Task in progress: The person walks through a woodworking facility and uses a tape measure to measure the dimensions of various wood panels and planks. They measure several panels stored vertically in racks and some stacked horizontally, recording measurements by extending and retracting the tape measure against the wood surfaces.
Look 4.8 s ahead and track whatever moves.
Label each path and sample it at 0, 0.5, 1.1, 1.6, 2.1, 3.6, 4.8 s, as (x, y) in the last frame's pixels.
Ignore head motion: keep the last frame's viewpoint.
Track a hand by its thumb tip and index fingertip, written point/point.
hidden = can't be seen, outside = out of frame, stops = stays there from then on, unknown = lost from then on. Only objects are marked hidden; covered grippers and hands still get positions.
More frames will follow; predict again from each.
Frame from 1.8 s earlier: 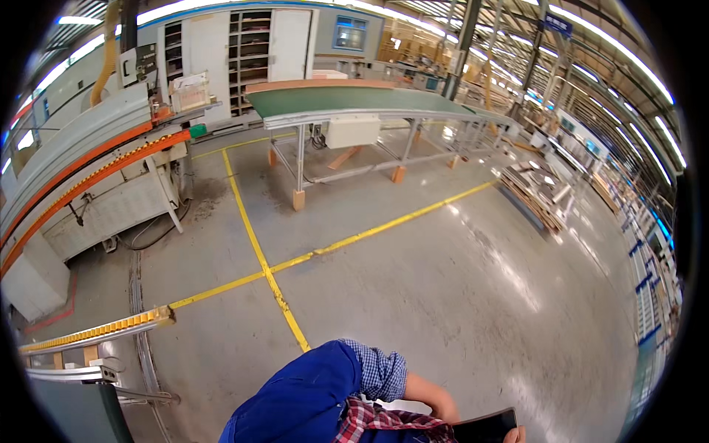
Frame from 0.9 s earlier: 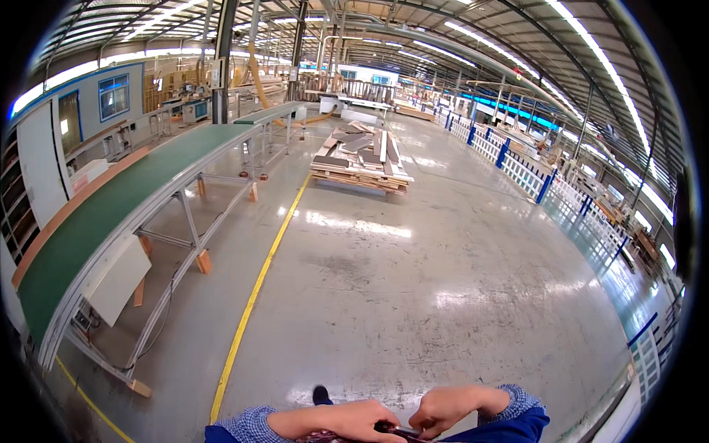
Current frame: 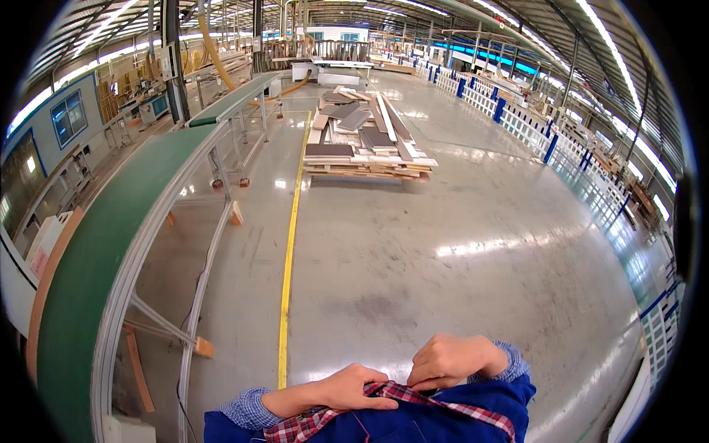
left hand: (395, 405)/(382, 393) (310, 198)/(309, 208) (250, 159)/(252, 162) (280, 109)/(280, 112) (267, 111)/(267, 112) (299, 77)/(299, 78) (292, 55)/(293, 57)
right hand: (417, 391)/(415, 386) (321, 215)/(324, 220) (292, 128)/(294, 130) (288, 109)/(289, 109) (290, 98)/(290, 99) (304, 62)/(305, 62) (301, 48)/(301, 49)

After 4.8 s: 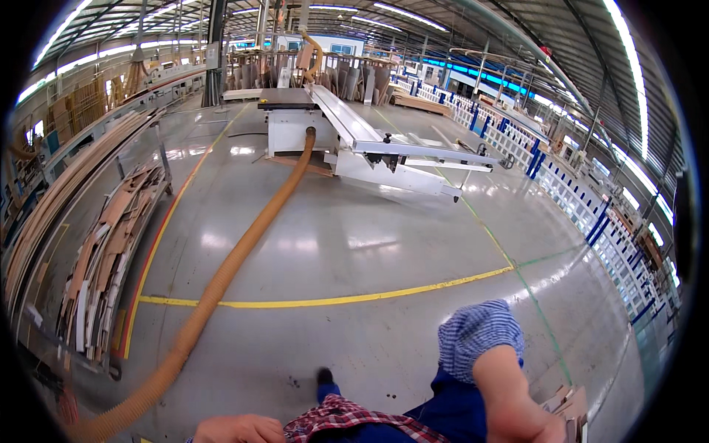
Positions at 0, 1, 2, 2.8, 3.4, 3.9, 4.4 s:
yellow tape measure: hidden (256, 100) (256, 100) (256, 100) (205, 103) (194, 95) (194, 97)
left hand: outside (205, 123)/(205, 129) (207, 133)/(209, 134) (200, 124)/(200, 127) (192, 108)/(192, 110) (193, 95)/(192, 95) (195, 96)/(193, 97)
right hand: outside (259, 167)/(261, 172) (237, 118)/(238, 121) (253, 100)/(260, 99) (205, 103)/(206, 103) (194, 93)/(191, 95) (194, 97)/(193, 99)

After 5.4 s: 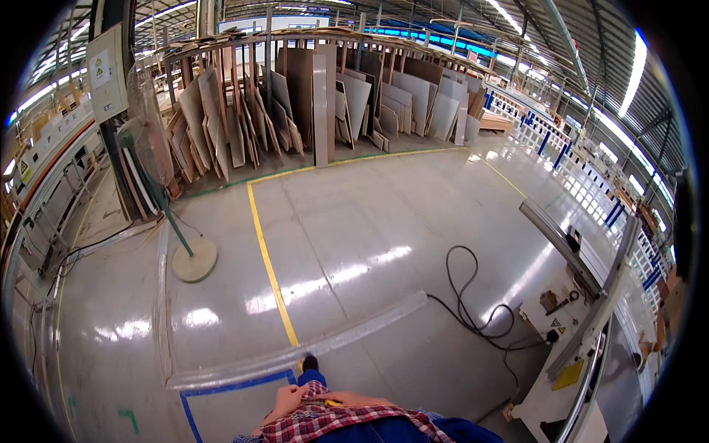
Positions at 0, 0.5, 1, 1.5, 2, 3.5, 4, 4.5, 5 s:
yellow tape measure: (332, 403) (370, 198) (376, 120) (369, 90) (378, 74) (398, 76) (416, 80) (443, 86) (465, 94)
left hand: (312, 385)/(307, 393) (344, 236)/(343, 238) (357, 165)/(355, 167) (355, 126)/(355, 127) (349, 95)/(348, 96) (393, 97)/(392, 99) (411, 100)/(410, 102) (441, 106)/(440, 108) (463, 113)/(463, 116)
right hand: (333, 408)/(325, 395) (360, 265)/(357, 261) (374, 167)/(372, 168) (369, 124)/(368, 125) (382, 103)/(382, 102) (399, 97)/(398, 96) (412, 103)/(412, 103) (439, 105)/(441, 107) (460, 110)/(462, 114)

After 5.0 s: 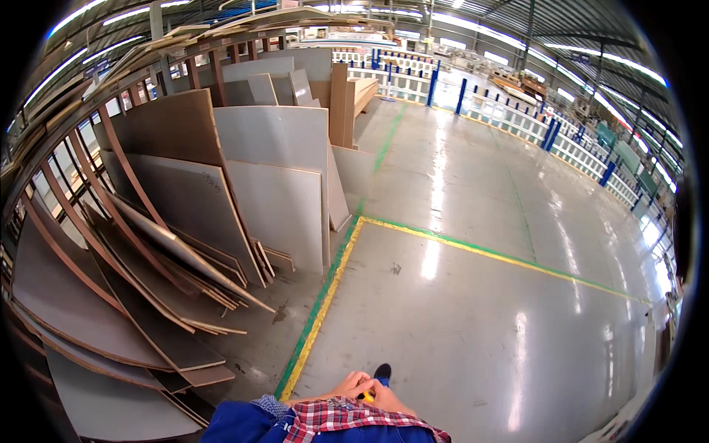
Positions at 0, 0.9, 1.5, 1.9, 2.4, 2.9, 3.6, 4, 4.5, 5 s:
yellow tape measure: (367, 396) (427, 217) (403, 146) (372, 112) (338, 102) (330, 100) (336, 99) (347, 126) (356, 136) (367, 136)
left hand: (369, 383)/(369, 379) (419, 218)/(417, 217) (366, 151)/(363, 150) (328, 132)/(326, 131) (294, 126)/(289, 126) (292, 122)/(288, 122) (297, 122)/(294, 123) (337, 153)/(334, 156) (362, 176)/(358, 180) (365, 189)/(361, 192)
right hand: (357, 401)/(365, 383) (426, 221)/(420, 214) (404, 152)/(397, 148) (374, 117)/(367, 114) (341, 102)/(336, 102) (333, 102)/(328, 103) (337, 104)/(331, 105) (351, 130)/(345, 133) (362, 138)/(357, 141) (373, 135)/(366, 140)

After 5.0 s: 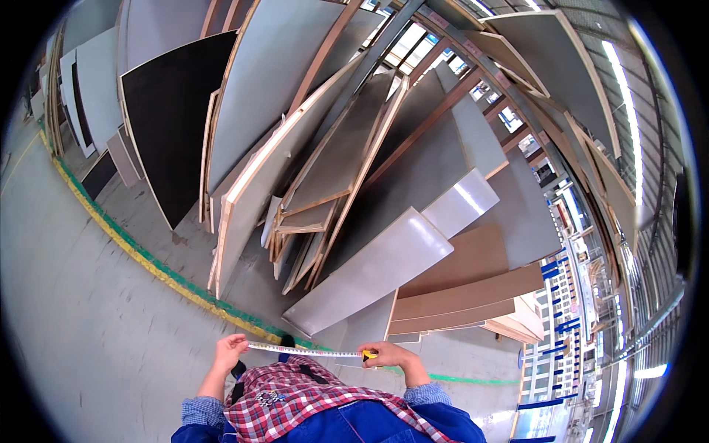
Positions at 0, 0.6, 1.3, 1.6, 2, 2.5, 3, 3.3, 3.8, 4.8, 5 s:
yellow tape measure: (369, 354) (404, 270) (343, 236) (337, 232) (366, 217) (369, 209) (373, 209) (370, 218) (370, 282) (230, 350) (210, 356)
left hand: (246, 343)/(245, 336) (278, 257)/(276, 251) (284, 231)/(281, 228) (281, 227)/(276, 223) (287, 227)/(279, 223) (291, 228)/(277, 223) (293, 227)/(280, 221) (286, 226)/(277, 222) (254, 278)/(249, 277) (187, 341)/(185, 335) (174, 346)/(171, 343)
right hand: (365, 366)/(360, 352) (395, 277)/(394, 262) (336, 223)/(344, 214) (331, 220)/(340, 212) (356, 205)/(363, 200) (359, 198)/(365, 197) (359, 199)/(366, 197) (359, 210)/(366, 207) (364, 277)/(365, 271) (223, 357)/(221, 344) (205, 364)/(201, 350)

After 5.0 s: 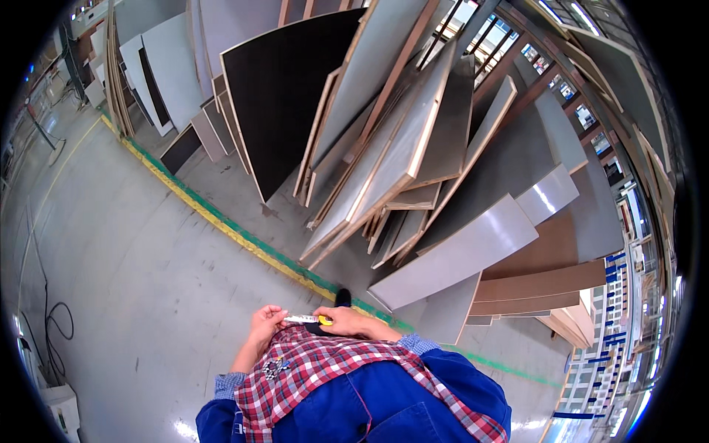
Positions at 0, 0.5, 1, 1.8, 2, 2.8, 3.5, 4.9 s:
yellow tape measure: (325, 320) (271, 314) (208, 258) (162, 193) (143, 186) (137, 144) (150, 119) (141, 115)
left hand: (285, 312)/(281, 309) (244, 312)/(238, 311) (192, 257)/(187, 257) (155, 188)/(153, 199) (137, 181)/(137, 189) (125, 147)/(128, 147) (142, 119)/(144, 119) (129, 112)/(129, 114)
right hand: (322, 327)/(316, 314) (268, 324)/(261, 310) (206, 266)/(201, 256) (161, 197)/(160, 199) (140, 188)/(142, 188) (132, 145)/(134, 147) (145, 121)/(147, 121) (137, 116)/(142, 116)

